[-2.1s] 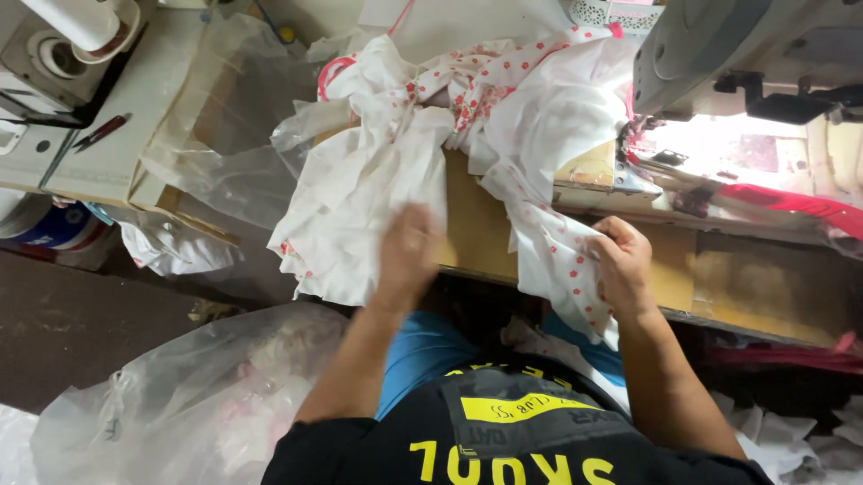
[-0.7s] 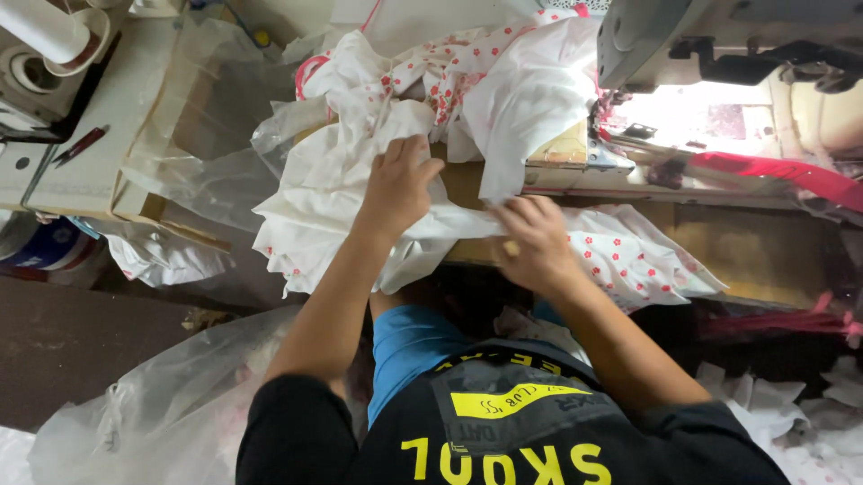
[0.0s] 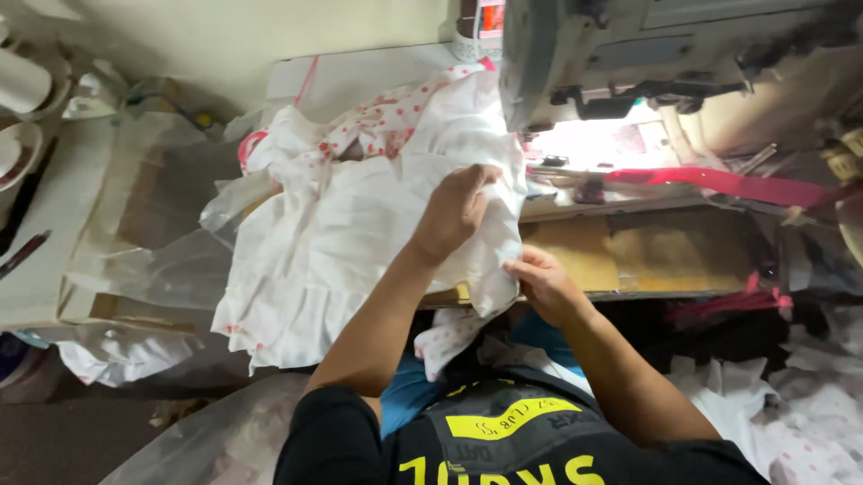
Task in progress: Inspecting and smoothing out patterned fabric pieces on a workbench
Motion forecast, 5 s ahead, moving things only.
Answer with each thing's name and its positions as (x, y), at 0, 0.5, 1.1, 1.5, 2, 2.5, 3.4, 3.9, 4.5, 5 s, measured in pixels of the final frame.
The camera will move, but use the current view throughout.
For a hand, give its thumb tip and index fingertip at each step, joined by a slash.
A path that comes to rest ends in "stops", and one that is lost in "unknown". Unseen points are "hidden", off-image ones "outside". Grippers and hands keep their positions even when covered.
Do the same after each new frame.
white garment with red floral print: (465, 263) (492, 269) (499, 215) (504, 187) (507, 223) (507, 230) (493, 242) (486, 173) (475, 116) (445, 169)
left hand: (484, 192)/(498, 178) (511, 204)/(514, 171) (465, 231)/(466, 225) (448, 148)/(442, 119) (501, 351)/(512, 333) (478, 285)/(495, 284) (449, 267)/(463, 255) (472, 143)/(474, 116) (480, 141)/(485, 125) (442, 244)/(438, 208)
right hand: (504, 263)/(498, 259) (539, 264)/(535, 270) (538, 249)/(534, 256) (523, 219)/(523, 229) (527, 209)/(526, 209) (520, 260)/(520, 242) (532, 226)/(526, 235) (527, 217)/(528, 232) (520, 204)/(515, 184) (537, 225)/(520, 211)

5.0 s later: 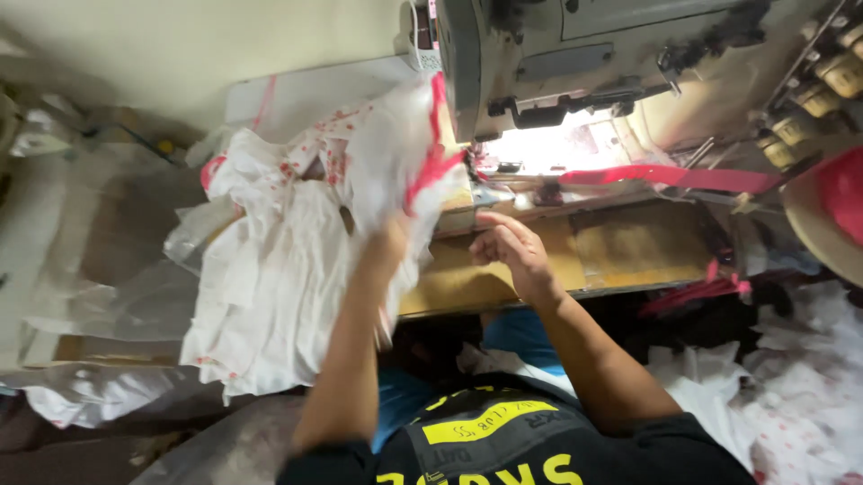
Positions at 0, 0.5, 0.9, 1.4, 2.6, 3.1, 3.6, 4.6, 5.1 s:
white garment with red floral print: (405, 175) (486, 270) (306, 286) (393, 225) (453, 228) (452, 231) (444, 230) (316, 211) (274, 214)
white garment with red floral print: hidden hidden hidden hidden hidden hidden hidden (265, 284) (285, 280)
left hand: (409, 250)/(402, 215) (448, 343)/(443, 348) (404, 291)/(408, 281) (438, 208)/(455, 198) (461, 217)/(455, 185) (432, 139)/(431, 115) (434, 284)/(443, 276) (367, 236)/(356, 215) (296, 295)/(295, 276)
right hand: (495, 226)/(478, 213) (573, 254)/(570, 264) (378, 246)/(375, 238) (458, 244)/(457, 242) (506, 265)/(499, 261) (487, 234)/(486, 233) (487, 240)/(499, 227) (412, 231)/(399, 220) (365, 236)/(340, 203)

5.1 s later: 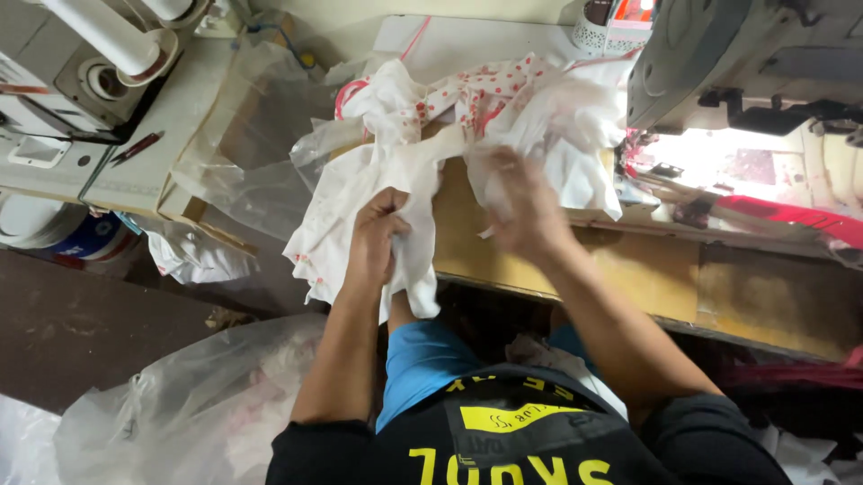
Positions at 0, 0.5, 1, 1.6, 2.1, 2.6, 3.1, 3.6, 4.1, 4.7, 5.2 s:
white garment with red floral print: (553, 135) (540, 155) (540, 155) (540, 155) (540, 155) (540, 155) (540, 155) (513, 97) (526, 110) stops
white garment with red floral print: (405, 216) (380, 216) (395, 207) (357, 164) (424, 154) (452, 132) (618, 342) (631, 404) hidden hidden hidden
white garment with red floral print: hidden hidden hidden hidden hidden hidden hidden hidden (443, 209) (612, 252) (682, 278)
left hand: (410, 233)/(414, 215) (309, 210)/(311, 189) (372, 179)/(366, 145) (299, 86)/(306, 69) (383, 163)/(384, 119) (435, 164)/(387, 105) (457, 325)/(481, 312) (447, 121)/(442, 86) (425, 215)/(426, 202) (492, 240)/(500, 192) (518, 197)/(527, 172)
right hand: (496, 199)/(487, 160) (449, 164)/(439, 147) (429, 110)/(417, 105) (414, 140)/(408, 111) (491, 92)/(472, 78) (471, 22)/(474, 52) (739, 349)/(737, 326) (643, 391)/(636, 380) (456, 231)/(465, 225) (657, 247)/(672, 211) (842, 275)/(825, 268)

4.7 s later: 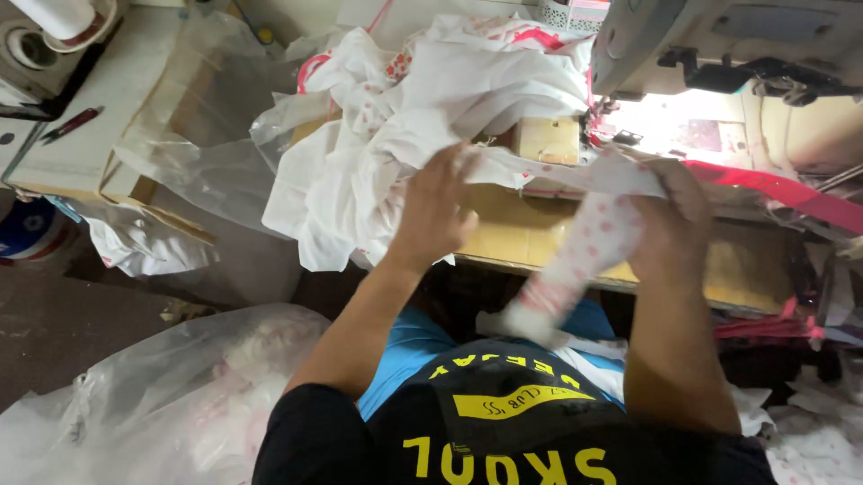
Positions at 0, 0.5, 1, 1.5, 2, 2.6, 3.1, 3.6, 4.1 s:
white garment with red floral print: (580, 216) (643, 240) (593, 327) (577, 348) stops
white garment with red floral print: hidden hidden (385, 194) (462, 227) (421, 199) (440, 231) (463, 217) (525, 226) (563, 209)
left hand: (466, 205)/(473, 154) (491, 163)/(498, 138) (464, 328)/(473, 315) (453, 198)/(456, 195) (379, 127)/(398, 125) (441, 171)/(454, 154) (475, 125)/(481, 124) (563, 163)/(582, 142) (589, 163)/(594, 138)
right hand: (622, 203)/(635, 169) (781, 225)/(767, 219) (726, 356)/(713, 327) (563, 259)/(569, 225) (551, 244)/(553, 199) (514, 289)/(502, 269) (517, 279)/(506, 263) (576, 236)/(572, 241) (594, 232)/(584, 233)

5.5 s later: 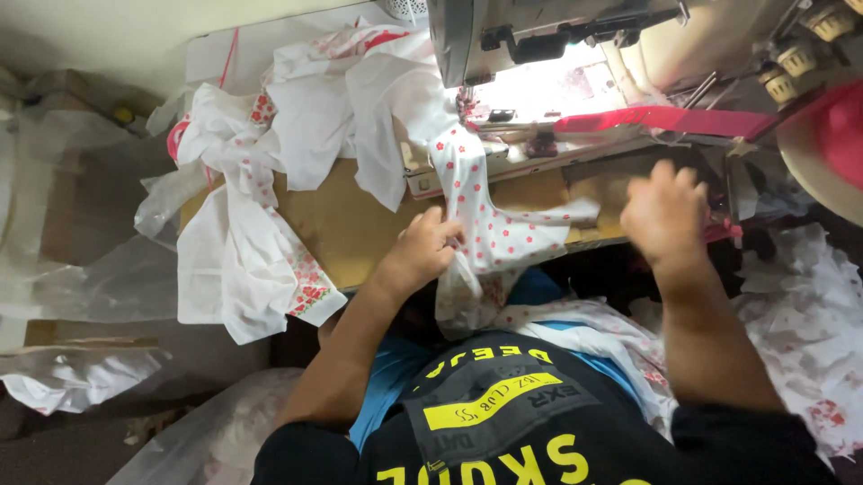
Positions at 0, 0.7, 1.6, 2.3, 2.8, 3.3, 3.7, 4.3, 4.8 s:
white garment with red floral print: (465, 202) (452, 199) (422, 109) (402, 153) (490, 217) (353, 227) (408, 200) (422, 179) (449, 161)
left hand: (451, 249)/(461, 243) (423, 196)/(433, 189) (445, 133)/(444, 107) (418, 202)/(407, 196) (409, 287)/(408, 269) (408, 288)/(400, 275) (453, 180)/(455, 173) (463, 162)/(465, 133) (470, 213)/(473, 187)
right hand: (620, 198)/(628, 202) (487, 187)/(482, 203) (478, 177)/(480, 151) (495, 189)/(477, 177) (593, 224)/(582, 222) (402, 227)/(411, 239) (438, 226)/(437, 225) (510, 195)/(507, 199) (515, 214)/(513, 219)

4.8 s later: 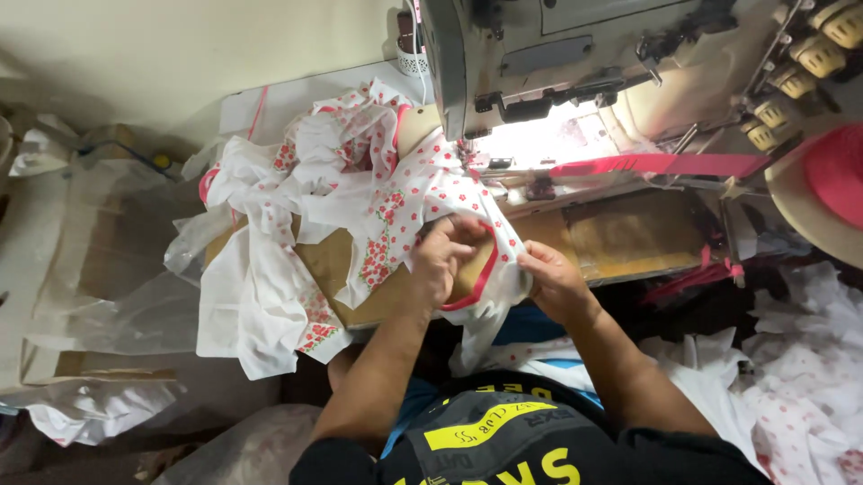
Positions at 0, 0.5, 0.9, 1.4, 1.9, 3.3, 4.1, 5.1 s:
white garment with red floral print: (452, 209) (457, 236) (459, 213) (454, 231) (412, 198) (383, 165) stops
white garment with red floral print: (263, 299) (263, 299) (263, 299) (263, 299) (263, 299) (303, 353) (404, 277) (448, 205)
left hand: (474, 255)/(476, 232) (426, 152)/(424, 130) (463, 269)/(467, 262) (447, 290)/(447, 284) (408, 177)/(411, 168) (286, 418)/(318, 392) (448, 216)/(453, 199) (410, 172)/(397, 142)
right hand: (517, 256)/(516, 261) (495, 260)/(492, 265) (479, 251)/(478, 243) (494, 255)/(499, 236) (480, 198)/(469, 193) (324, 271)/(317, 231) (484, 278)/(484, 284) (498, 261)/(496, 269)

